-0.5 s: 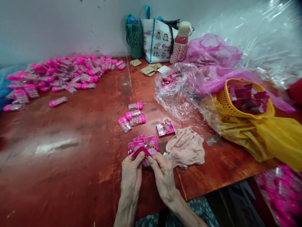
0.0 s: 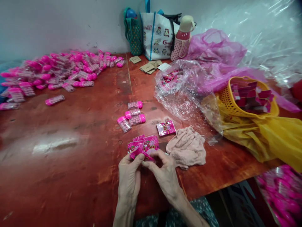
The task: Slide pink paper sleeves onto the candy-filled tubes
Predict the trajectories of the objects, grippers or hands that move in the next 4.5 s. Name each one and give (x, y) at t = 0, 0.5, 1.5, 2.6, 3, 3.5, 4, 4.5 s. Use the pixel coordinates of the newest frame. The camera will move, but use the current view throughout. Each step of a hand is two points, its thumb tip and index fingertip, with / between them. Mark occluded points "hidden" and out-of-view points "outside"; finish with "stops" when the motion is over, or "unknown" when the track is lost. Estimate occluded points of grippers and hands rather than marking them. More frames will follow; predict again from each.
pink paper sleeve: (140, 154) (140, 156) (117, 154) (108, 146) (110, 146) (115, 143) (117, 136) (122, 134)
candy tube with pink cap: (137, 120) (137, 120) (137, 120) (133, 137) (132, 145) (132, 153) (133, 148) (135, 146)
left hand: (145, 154)/(142, 152) (143, 159)/(137, 158) (113, 152)/(113, 151) (103, 146)/(100, 147) (107, 145)/(106, 144) (117, 144)/(110, 138) (124, 139)/(126, 136) (126, 139)/(135, 135)
right hand: (145, 160)/(148, 160) (150, 157)/(147, 168) (171, 142)/(168, 146) unknown

